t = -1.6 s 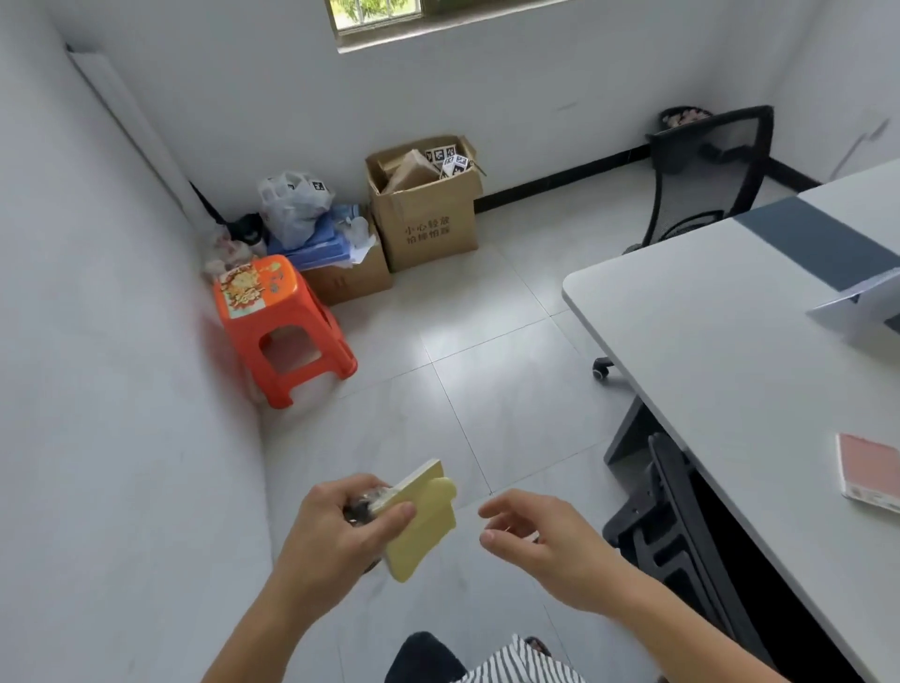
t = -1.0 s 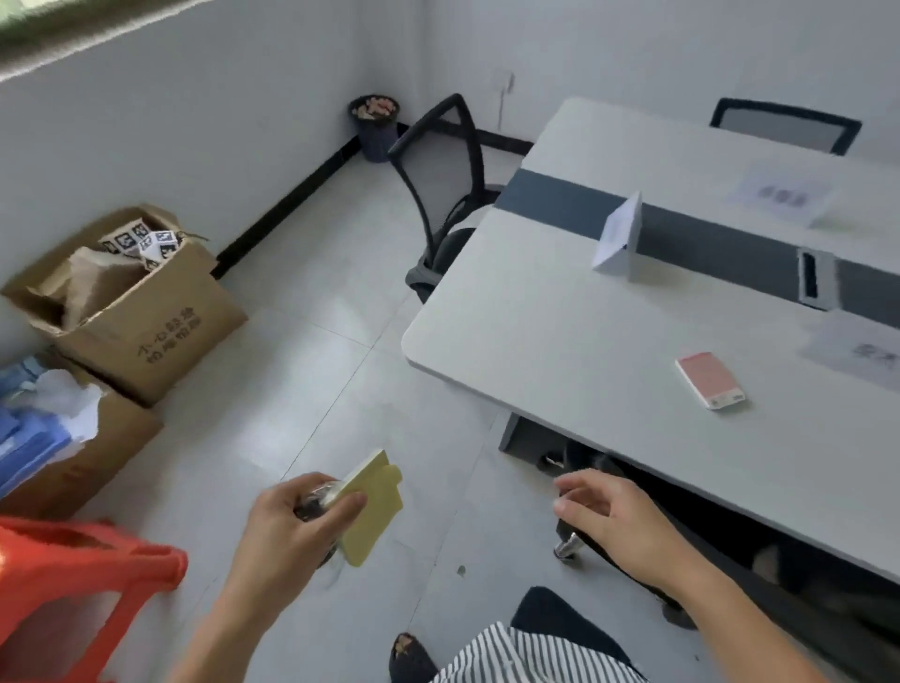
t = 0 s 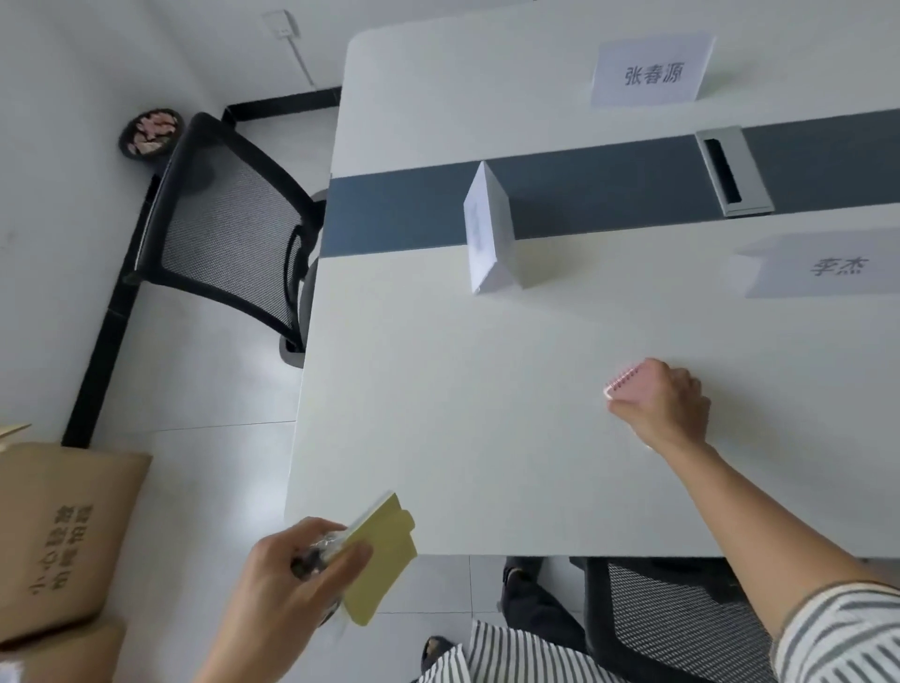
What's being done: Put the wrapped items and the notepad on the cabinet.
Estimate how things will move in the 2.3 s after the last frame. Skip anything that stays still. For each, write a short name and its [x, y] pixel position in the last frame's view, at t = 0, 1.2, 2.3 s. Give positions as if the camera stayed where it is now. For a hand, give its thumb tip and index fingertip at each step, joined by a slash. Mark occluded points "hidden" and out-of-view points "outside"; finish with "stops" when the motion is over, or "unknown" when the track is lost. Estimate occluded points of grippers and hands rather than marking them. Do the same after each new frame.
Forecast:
yellow sticky note pads: [380, 558] outside outside
black item in clear plastic wrap: [315, 562] outside outside
pink spiral notepad: [633, 386] outside outside
left hand: [375, 549]/[366, 552] outside outside
right hand: [614, 407]/[644, 376] outside/[186, 627] outside

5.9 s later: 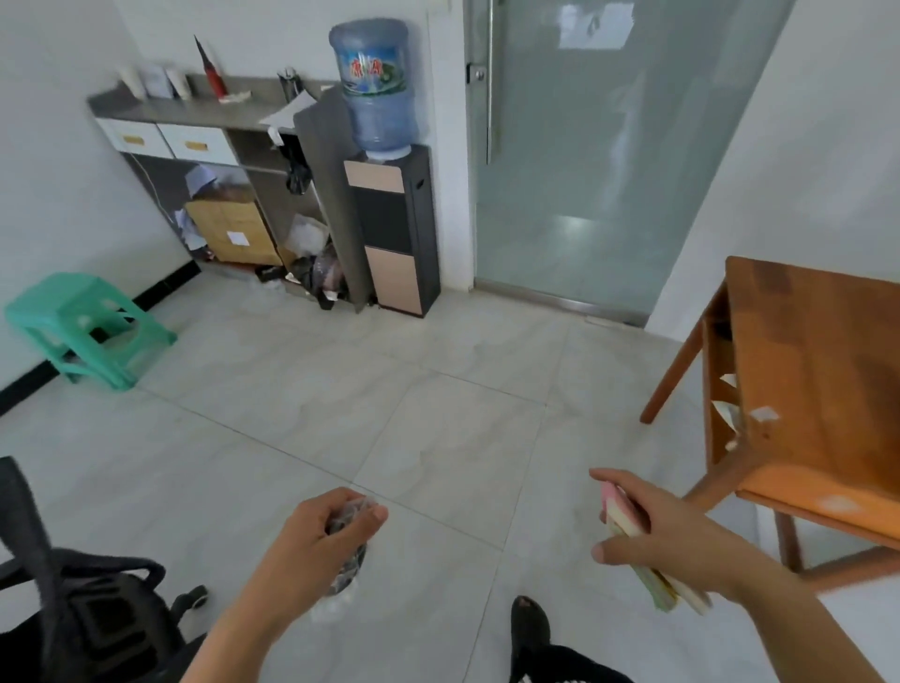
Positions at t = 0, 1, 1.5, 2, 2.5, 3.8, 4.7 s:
yellow sticky note pads: [652, 580] [315, 231] [234, 178] [172, 147] [195, 120] hidden hidden
black item in clear plastic wrap: [346, 549] [177, 270] [119, 209] [71, 184] [110, 143] [173, 101] [259, 95]
pink spiral notepad: [633, 531] [305, 220] [218, 170] [167, 140] [197, 114] [238, 105] [242, 105]
left hand: [384, 504]/[373, 527] [187, 235]/[189, 251] [126, 182]/[128, 192] [78, 160]/[80, 169] [118, 123]/[119, 134] [180, 87]/[179, 93] [217, 83]/[221, 82]
right hand: [587, 553]/[582, 475] [282, 227]/[283, 216] [199, 173]/[198, 166] [145, 141]/[152, 138] [176, 111]/[189, 111] [228, 91]/[252, 100] [251, 89]/[254, 90]

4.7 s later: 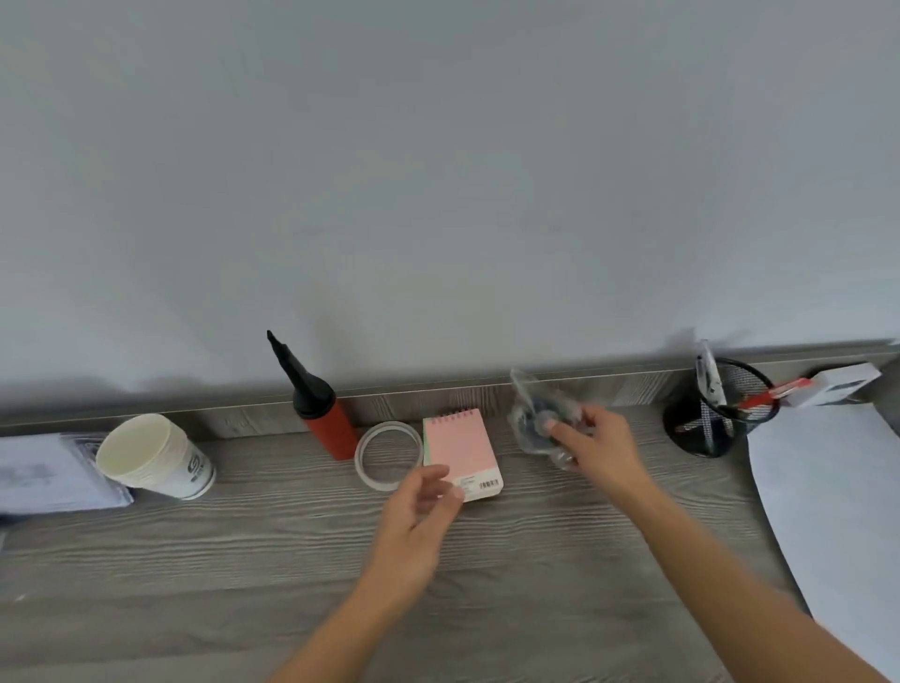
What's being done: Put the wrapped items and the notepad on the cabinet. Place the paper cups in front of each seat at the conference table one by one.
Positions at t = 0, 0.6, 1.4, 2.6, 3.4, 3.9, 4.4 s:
black item in clear plastic wrap: [543, 423] [519, 432] [511, 431] [511, 431] hidden hidden hidden
stack of white paper cups: [157, 458] [157, 458] [203, 481] outside hidden hidden hidden
left hand: [460, 490]/[459, 471] [215, 542]/[171, 530] [232, 509]/[197, 450] unknown
right hand: [541, 427]/[551, 426] [517, 427]/[538, 405] [334, 635]/[373, 585] unknown

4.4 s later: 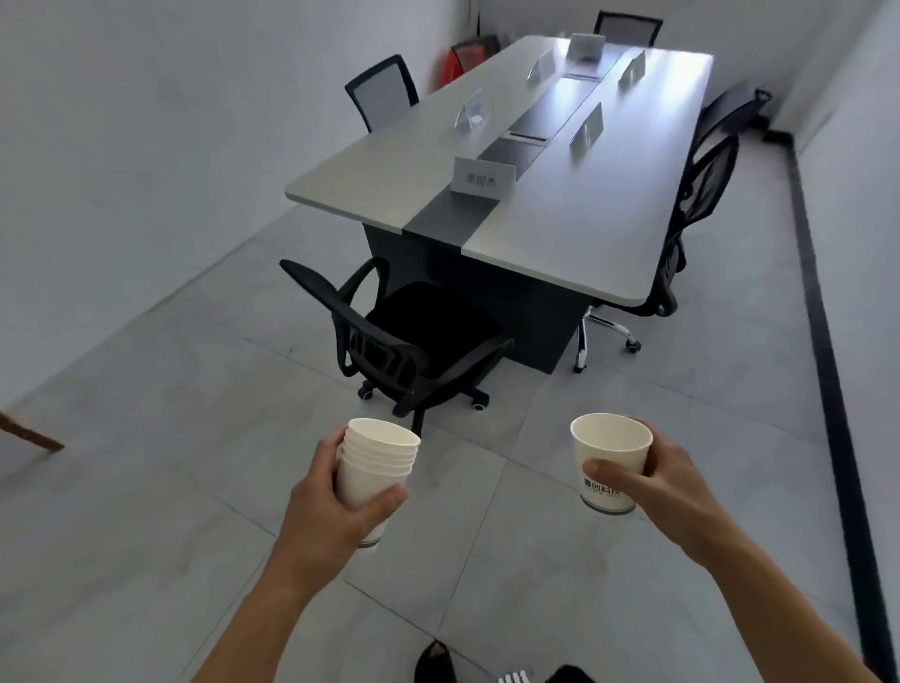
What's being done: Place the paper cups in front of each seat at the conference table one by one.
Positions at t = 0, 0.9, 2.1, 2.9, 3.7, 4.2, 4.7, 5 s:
stack of white paper cups: [374, 472] [471, 194] [445, 157] [513, 132] [693, 205] [772, 211] [856, 142] outside
white paper cup: [609, 462] [577, 211] [533, 181] stops
white paper cup: hidden hidden hidden hidden [728, 196] outside outside outside
left hand: [408, 497]/[368, 436] [488, 210]/[465, 189] [455, 174]/[437, 160] [517, 154]/[515, 125] [692, 229]/[714, 202] [774, 227]/[781, 212] [872, 147]/[860, 148] outside/[894, 130]
right hand: [588, 477]/[593, 430] [566, 204]/[571, 200] [521, 183]/[535, 180] [538, 143]/[539, 145] [721, 196]/[725, 204] outside outside outside

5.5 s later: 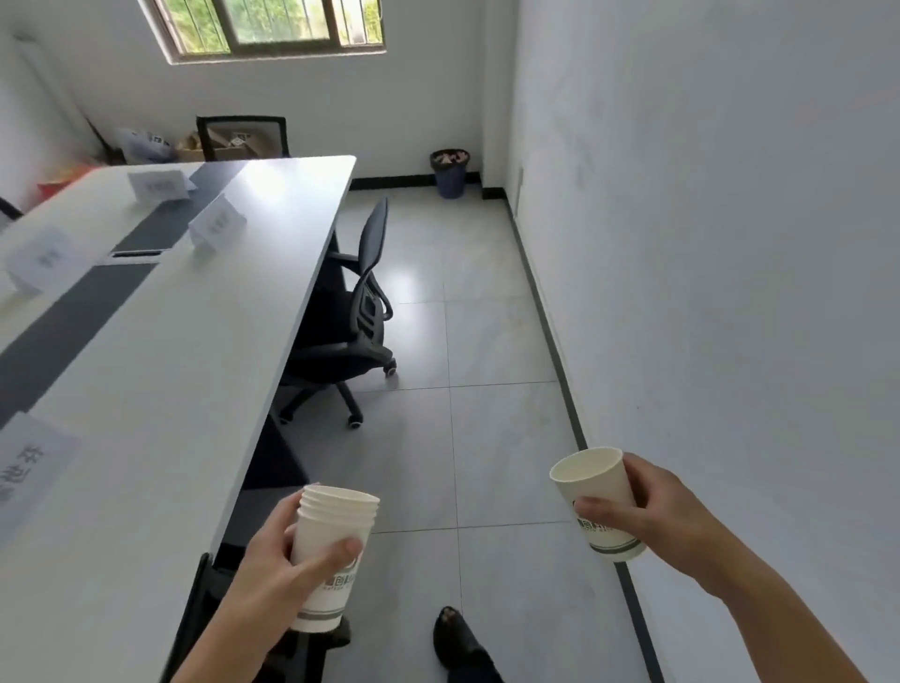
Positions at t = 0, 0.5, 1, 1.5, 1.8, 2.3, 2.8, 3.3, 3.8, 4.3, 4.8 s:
stack of white paper cups: [330, 552] [287, 323] [226, 266] [121, 315] [6, 342] outside [7, 343] [166, 276] [265, 224] [301, 191] [394, 159]
white paper cup: [599, 503] [448, 291] [316, 227] [189, 269] [69, 313] [33, 395] [34, 403] stops
white paper cup: hidden hidden hidden hidden hidden hidden hidden hidden [279, 191] [338, 132] [481, 125]
left hand: [365, 563]/[342, 490] [308, 312]/[289, 303] [244, 256]/[212, 257] [135, 293]/[97, 319] [25, 324]/outside outside [43, 332]/outside [191, 284]/[157, 259] [280, 235]/[273, 208] [311, 199]/[308, 178] [406, 164]/[398, 146]
right hand: [581, 508]/[580, 469] [433, 295]/[437, 285] [307, 231]/[302, 223] [182, 272]/[180, 267] [64, 316]/[52, 307] [41, 403]/[23, 388] [33, 328]/[43, 332] [191, 264]/[194, 266] [302, 210]/[295, 208] [343, 160]/[367, 154] [476, 159]/[496, 139]

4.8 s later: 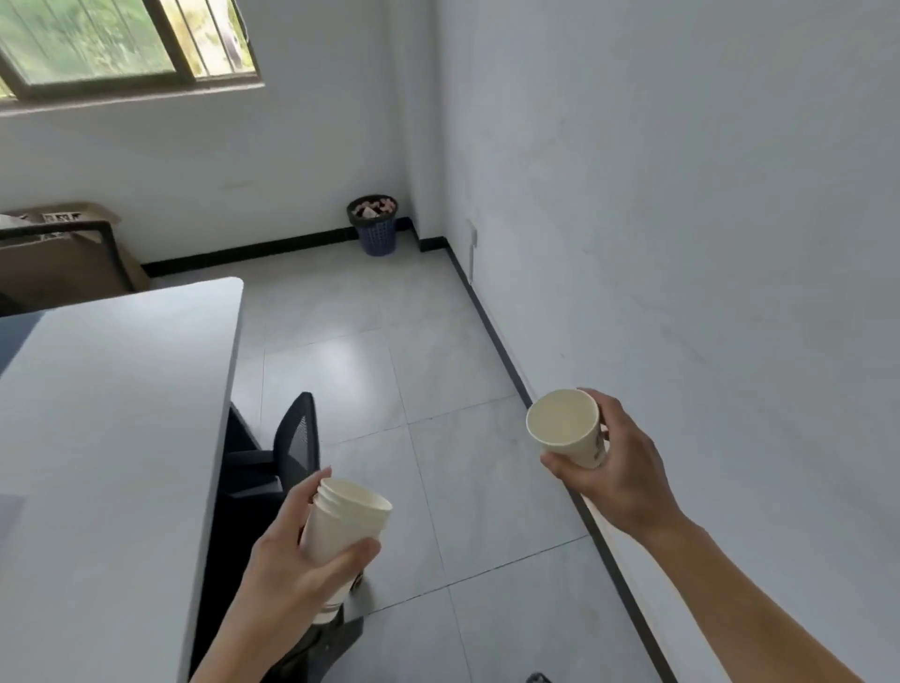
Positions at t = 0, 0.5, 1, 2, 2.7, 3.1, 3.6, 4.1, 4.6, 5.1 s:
stack of white paper cups: [342, 538] [347, 385] [305, 229] [117, 255] [119, 293] [131, 309] [81, 305] [99, 233] [190, 164] [198, 146]
white paper cup: [568, 428] [493, 294] [408, 197] [150, 201] outside outside outside outside outside hidden
white paper cup: hidden hidden hidden hidden hidden hidden hidden hidden [192, 164] [199, 131]
left hand: [380, 557]/[342, 472] [373, 388]/[337, 354] [326, 229]/[296, 214] [137, 245]/[83, 255] [129, 276]/[96, 318] [135, 295]/[109, 336] [94, 286]/[44, 330] [129, 227]/[69, 230] [211, 163]/[173, 155] [215, 145]/[187, 138]
right hand: [540, 461]/[571, 396] [482, 323]/[491, 283] [405, 218]/[407, 201] [155, 218]/[143, 215] [3, 379]/outside outside [24, 353]/[14, 362] [105, 236]/[104, 237] [196, 156]/[195, 165] [207, 123]/[199, 139]

